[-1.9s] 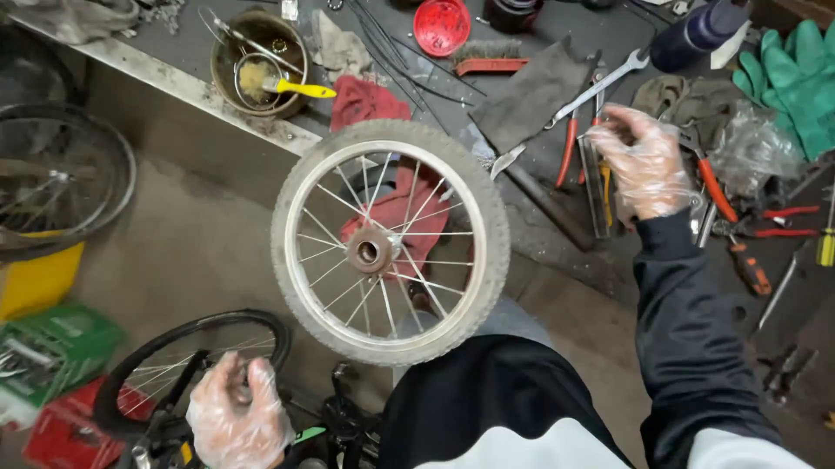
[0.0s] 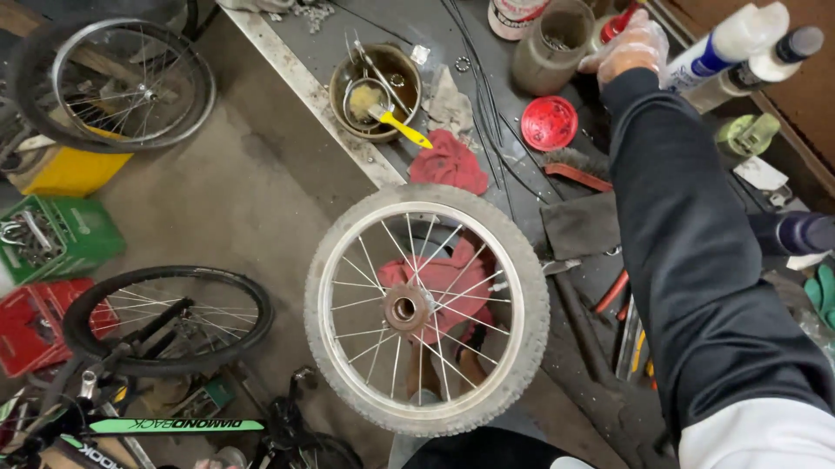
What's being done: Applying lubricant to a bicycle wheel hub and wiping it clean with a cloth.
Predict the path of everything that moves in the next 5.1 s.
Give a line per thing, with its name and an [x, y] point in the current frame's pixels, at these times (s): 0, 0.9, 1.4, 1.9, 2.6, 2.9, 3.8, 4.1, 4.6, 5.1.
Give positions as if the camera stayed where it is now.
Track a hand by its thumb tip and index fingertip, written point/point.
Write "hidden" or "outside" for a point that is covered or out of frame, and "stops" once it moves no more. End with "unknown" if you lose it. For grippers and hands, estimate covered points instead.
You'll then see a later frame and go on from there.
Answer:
oil squeeze bottle with red spout: [611, 35] [681, 260] [726, 341] [688, 367] [459, 454] [442, 451] [433, 432] [440, 436] [419, 429] [428, 434]
small yellow spout cap: hidden outside hidden hidden [258, 260] [272, 263] [274, 253] stops
right hand: [578, 64]/[637, 21] [627, 316]/[694, 177] [808, 413]/[696, 256] [676, 334]/[644, 330] outside/[453, 400] outside/[446, 398] outside/[451, 396] outside/[459, 399] outside/[447, 389] outside/[462, 392]

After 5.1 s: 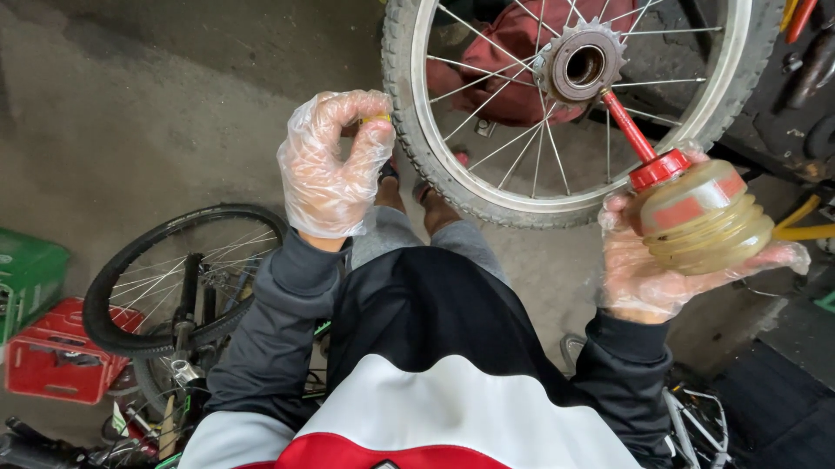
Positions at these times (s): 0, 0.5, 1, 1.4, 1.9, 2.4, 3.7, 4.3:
oil squeeze bottle with red spout: [695, 212] [685, 213] [669, 210] [660, 196] [740, 223] [753, 226] [681, 209] [690, 198]
right hand: [784, 265]/[688, 155] [775, 262]/[681, 161] [763, 256]/[654, 148] [751, 238]/[645, 141] [808, 266]/[705, 153] [761, 256]/[754, 163] [760, 260]/[664, 151] [778, 250]/[669, 168]

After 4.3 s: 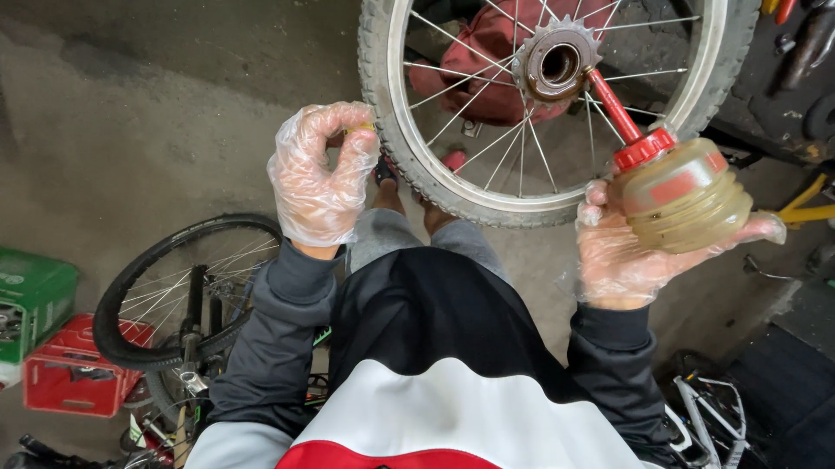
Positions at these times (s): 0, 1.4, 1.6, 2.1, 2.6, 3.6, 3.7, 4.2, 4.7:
oil squeeze bottle with red spout: [677, 191] [665, 161] [662, 163] [647, 168] [645, 188] [674, 241] [674, 243] [684, 249] [721, 142]
small yellow spout cap: [363, 126] [354, 114] [357, 115] [354, 115] [359, 123] [566, 171] [573, 180] [590, 208] outside
left hand: [366, 130]/[364, 123] [357, 117]/[357, 109] [359, 115]/[359, 108] [358, 118]/[358, 111] [362, 125]/[361, 117] [575, 183]/[562, 159] [581, 191]/[569, 165] [599, 219]/[593, 192] [748, 212]/[721, 51]
right hand: [767, 242]/[655, 162] [765, 203]/[639, 114] [766, 205]/[644, 107] [744, 201]/[640, 119] [747, 218]/[622, 137] [744, 240]/[654, 198] [743, 241]/[657, 193] [781, 258]/[658, 192] [609, 213]/outside

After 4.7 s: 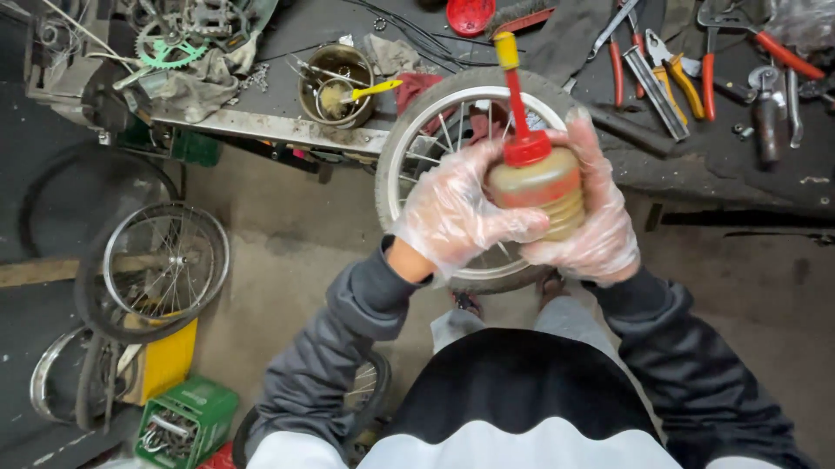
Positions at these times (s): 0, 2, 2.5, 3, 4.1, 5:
left hand: [545, 216]/[523, 144] [460, 219]/[443, 204] [466, 203]/[457, 162] [467, 207]/[456, 171] [481, 208]/[447, 187] [456, 218]/[457, 148]

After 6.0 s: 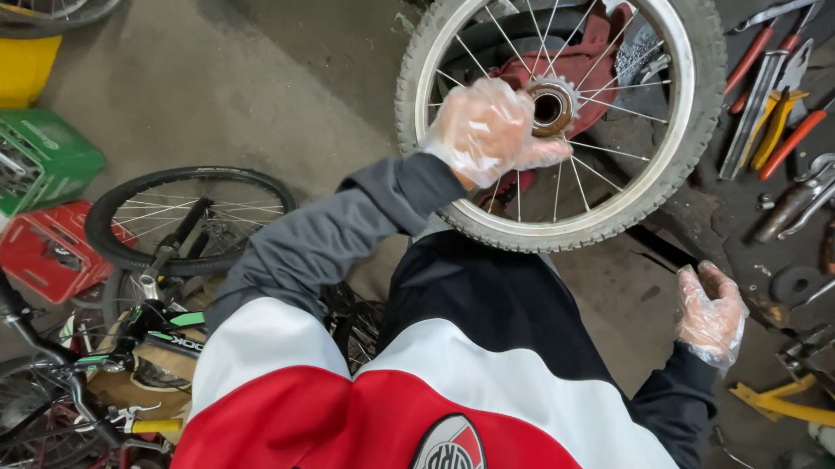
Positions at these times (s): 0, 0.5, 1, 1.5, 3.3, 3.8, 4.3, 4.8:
rusty freewheel sprocket: [547, 108] [547, 110] [546, 109] [549, 109] [541, 104] [526, 113] [530, 112] [528, 105]
left hand: [574, 151]/[510, 130] [496, 126]/[565, 55] [512, 132]/[533, 66] [585, 146]/[519, 153] [575, 147]/[512, 125] [477, 145]/[531, 73] [474, 131]/[543, 73] [468, 150]/[453, 81]

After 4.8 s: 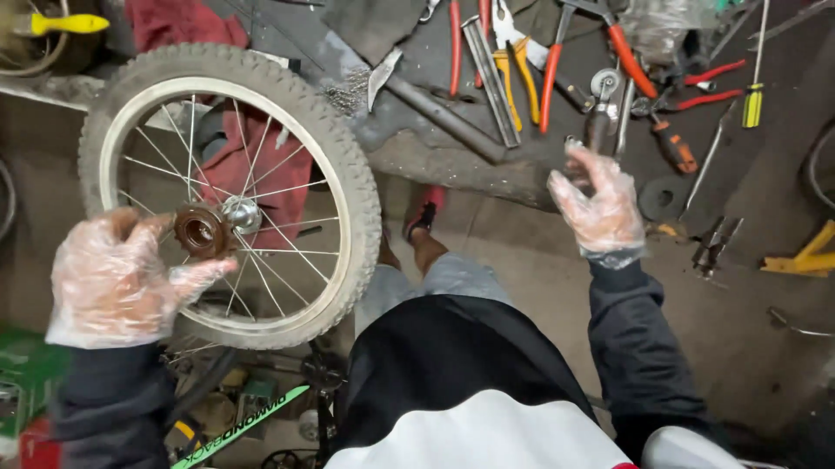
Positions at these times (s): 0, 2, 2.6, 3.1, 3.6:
grey cloth: [372, 26] [177, 206] [282, 172] [249, 196] [278, 171]
left hand: [232, 267]/[177, 219] [133, 279]/[94, 263] [137, 291]/[97, 273] [136, 292]/[95, 273] [130, 292]/[87, 271]
right hand: [560, 178]/[572, 149] [226, 236]/[192, 182] [349, 179]/[325, 192] [328, 229]/[278, 205] [351, 200]/[296, 156]

